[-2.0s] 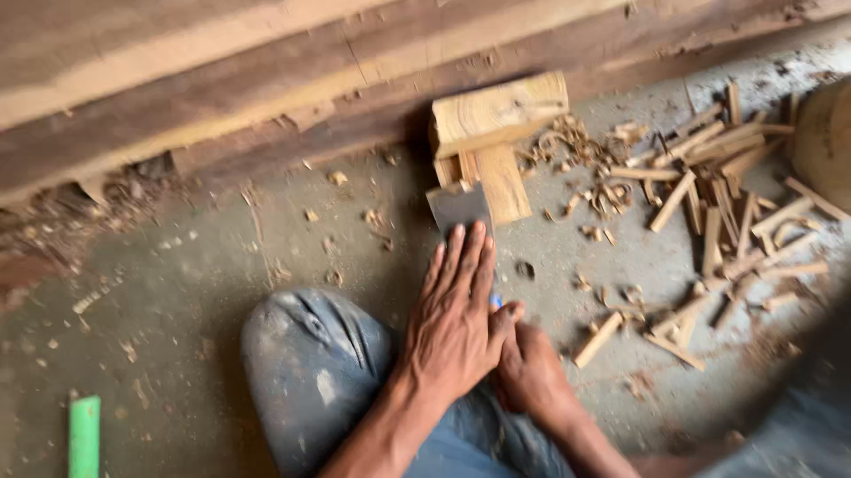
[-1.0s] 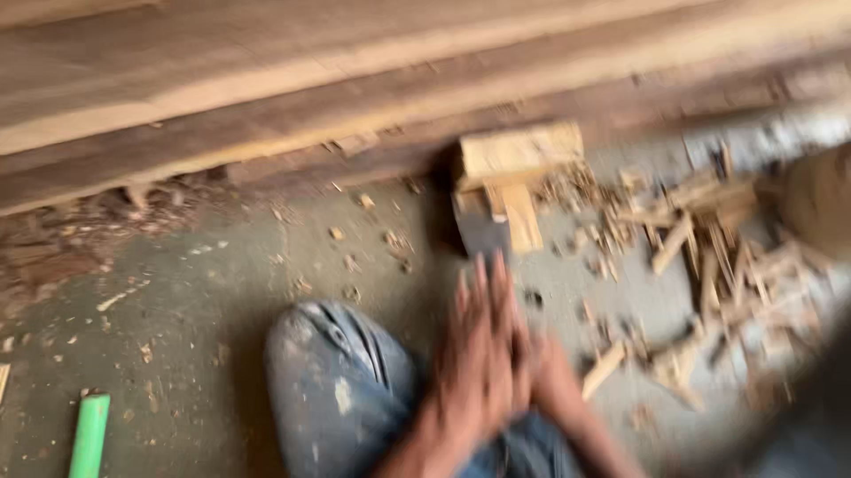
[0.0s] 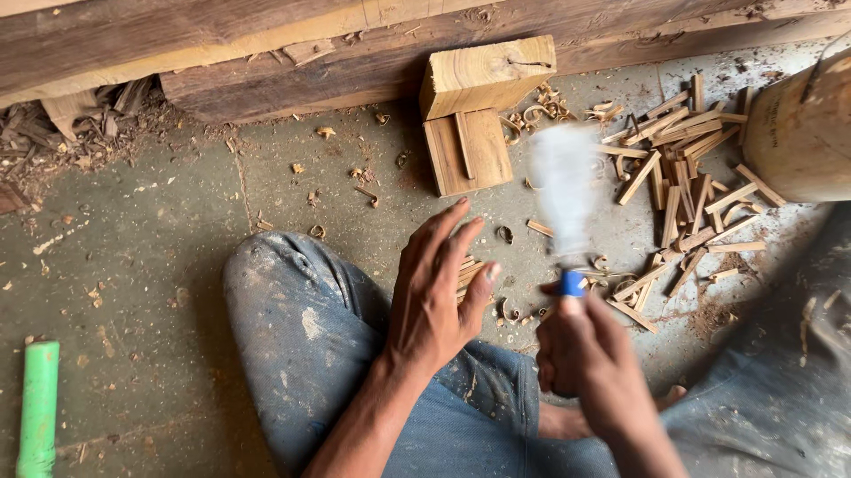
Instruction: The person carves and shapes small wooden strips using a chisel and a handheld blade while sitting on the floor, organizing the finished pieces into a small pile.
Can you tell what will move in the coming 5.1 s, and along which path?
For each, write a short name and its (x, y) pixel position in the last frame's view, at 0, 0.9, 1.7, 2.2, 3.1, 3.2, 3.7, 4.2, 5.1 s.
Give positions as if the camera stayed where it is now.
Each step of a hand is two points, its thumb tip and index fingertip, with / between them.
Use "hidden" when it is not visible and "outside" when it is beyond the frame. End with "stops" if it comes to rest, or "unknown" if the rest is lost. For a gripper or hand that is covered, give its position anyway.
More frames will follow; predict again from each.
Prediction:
wide chisel with blue-collared wooden handle: (569, 255) (495, 269) (521, 288) (490, 275) (532, 237) (570, 274) (601, 294) (600, 299) (575, 304)
thin pale wooden strip: (464, 145) (464, 145) (464, 145) (464, 145) (464, 145) (464, 145) (464, 145) (540, 164) (444, 152)
left hand: (493, 264)/(474, 221) (515, 306)/(483, 235) (541, 327)/(512, 253) (506, 308)/(478, 237) (496, 253)/(479, 209) (472, 242)/(459, 209) (473, 193)/(454, 180) (517, 178)/(518, 165) (446, 156)/(434, 163)
right hand: (568, 307)/(547, 310) (509, 310)/(500, 349) (533, 330)/(520, 367) (502, 311)/(492, 351) (540, 262)/(541, 315) (574, 298)/(573, 354) (612, 323)/(574, 353) (611, 327)/(571, 355) (586, 332)/(558, 368)

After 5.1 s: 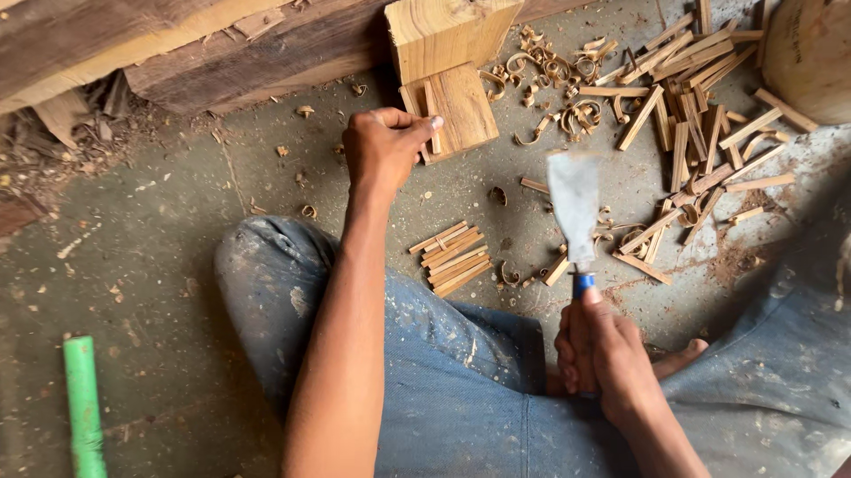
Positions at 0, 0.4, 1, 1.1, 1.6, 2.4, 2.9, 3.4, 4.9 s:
wide chisel with blue-collared wooden handle: (582, 262) (509, 255) (476, 243) (475, 241) (495, 183) (623, 254) (600, 259) (501, 258) (474, 239)
left hand: (436, 121)/(424, 131) (441, 93)/(425, 125) (488, 288)/(461, 212) (487, 286)/(457, 207) (451, 181)/(428, 137) (434, 119)/(420, 110) (428, 93)/(422, 106) (423, 211)/(412, 195) (462, 261)/(461, 205)
right hand: (595, 290)/(569, 329) (525, 288)/(514, 329) (487, 270)/(486, 315) (488, 271)/(487, 315) (507, 209)/(502, 258) (634, 283)/(590, 314) (608, 287)/(576, 326) (518, 292)/(506, 335) (492, 266)/(486, 311)

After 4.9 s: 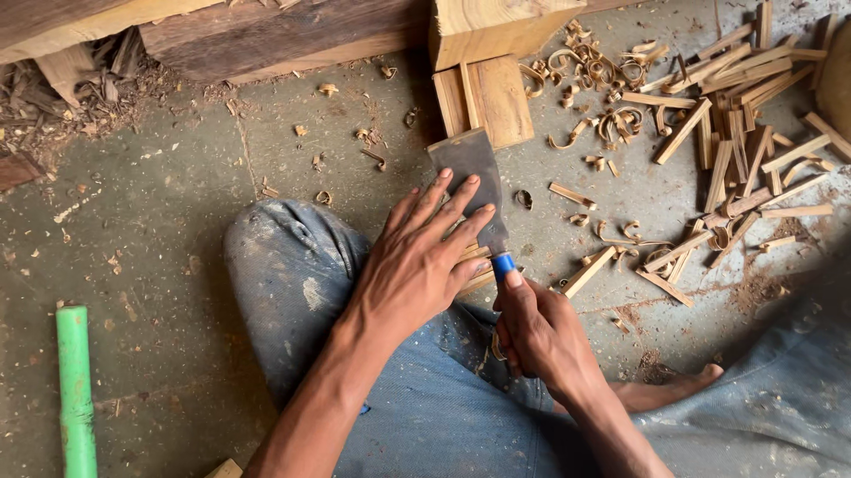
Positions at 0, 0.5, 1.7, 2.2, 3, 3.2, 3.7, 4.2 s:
wide chisel with blue-collared wooden handle: (495, 242) (495, 232) (650, 270) (642, 271) (634, 269) (634, 270) (530, 270) (485, 247)
thin pale wooden strip: (469, 97) (469, 97) (445, 109) (460, 113) (458, 112) (452, 108) (460, 102) (474, 96)
left hand: (480, 263)/(485, 205) (488, 254)/(485, 189) (447, 100)/(439, 96) (456, 110)/(452, 104) (463, 106)/(451, 91) (452, 100)/(443, 92) (452, 77)/(444, 84) (462, 268)/(472, 218)
right hand: (512, 272)/(499, 316) (508, 267)/(501, 314) (663, 304)/(606, 325) (658, 304)/(599, 326) (651, 302)/(596, 325) (651, 302)/(595, 325) (544, 307)/(527, 345) (502, 278)/(490, 327)

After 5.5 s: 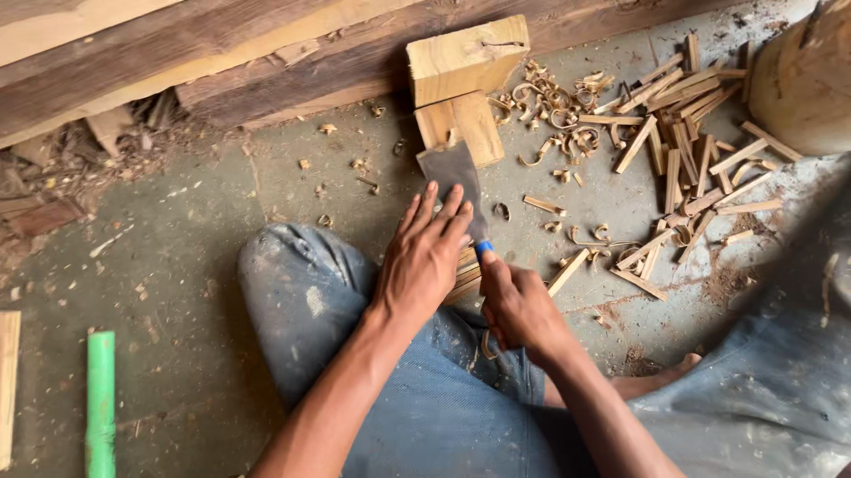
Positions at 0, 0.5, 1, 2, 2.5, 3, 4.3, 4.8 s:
wide chisel with blue-collared wooden handle: (476, 231) (516, 210) (602, 258) (505, 291) (629, 292) (670, 316) (663, 312) (658, 308)
thin pale wooden strip: (448, 126) (448, 126) (466, 141) (437, 164) (481, 240) (444, 250) (437, 245) (437, 245)
small flat square wooden block: (459, 131) (459, 131) (460, 137) (455, 155) stops
left hand: (464, 227)/(466, 199) (436, 191)/(442, 174) (443, 137)/(445, 136) (433, 175)/(426, 180) (478, 249)/(474, 229) (427, 252)/(426, 230) (418, 233)/(434, 203) (491, 185)/(476, 131)
right hand: (488, 247)/(483, 292) (530, 234)/(515, 275) (616, 290)/(580, 319) (520, 325)/(514, 365) (633, 339)/(600, 360) (660, 362)/(624, 376) (647, 354)/(619, 367) (640, 349)/(614, 359)

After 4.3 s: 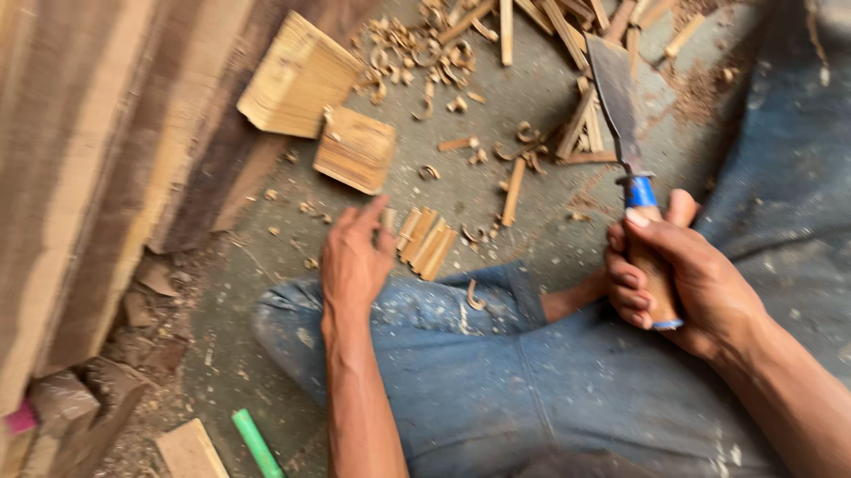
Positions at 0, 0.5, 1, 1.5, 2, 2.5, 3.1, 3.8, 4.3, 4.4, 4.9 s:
wide chisel with blue-collared wooden handle: (633, 165) (630, 163) (630, 160) (630, 161) (631, 162) (641, 155) (776, 121) (838, 115) (825, 117) (819, 118) (775, 118)
thin wooden strip: outside outside outside outside outside outside outside outside (591, 48) (583, 91) (507, 197)
small flat square wooden block: (355, 150) (355, 150) (356, 146) (357, 144) (352, 129) stops
left hand: (378, 227)/(376, 194) (415, 146)/(372, 109) (397, 167)/(348, 134) (378, 175)/(339, 128) (372, 166)/(345, 122) (376, 155)/(348, 114) (554, 43)/(542, 55) (572, 12)/(559, 20) (577, 76)/(561, 67) (560, 111)/(541, 93) (530, 206)/(525, 182)
right hand: (636, 220)/(618, 247) (630, 217)/(612, 241) (632, 212)/(611, 238) (635, 212)/(616, 240) (636, 211)/(618, 239) (654, 206)/(631, 235) (749, 204)/(729, 223) (819, 196)/(783, 229) (793, 197)/(767, 226) (785, 196)/(760, 224) (743, 188)/(727, 209)

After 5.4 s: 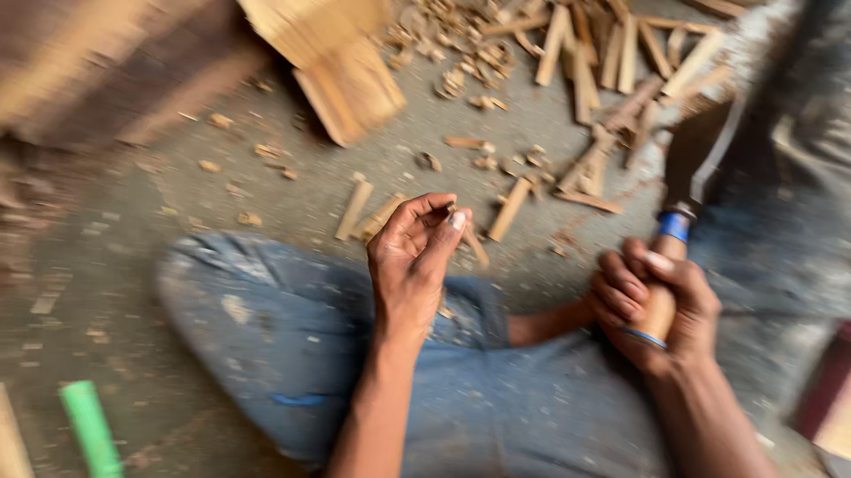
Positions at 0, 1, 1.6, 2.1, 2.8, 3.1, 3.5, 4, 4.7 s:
wide chisel with blue-collared wooden handle: (682, 204) (651, 216) (614, 224) (548, 222) (495, 226) (460, 221) (421, 215) (427, 217) (419, 219)
thin wooden strip: (465, 232) (337, 86) (337, 84) (339, 78) (355, 81) (352, 80) (350, 79) (351, 80) (340, 83)
left hand: (459, 214)/(451, 193) (359, 116)/(333, 97) (338, 88)/(335, 91) (363, 93)/(341, 95) (371, 86)/(365, 94) (373, 84)/(364, 98) (370, 89)/(361, 100) (373, 91)/(362, 104) (434, 246)/(393, 191)
right hand: (660, 261)/(650, 275) (645, 275)/(609, 301) (568, 296)/(548, 270) (534, 297)/(535, 274) (482, 287)/(494, 257) (466, 272)/(468, 266) (440, 257)/(446, 282) (442, 250)/(447, 276) (448, 250)/(453, 286)

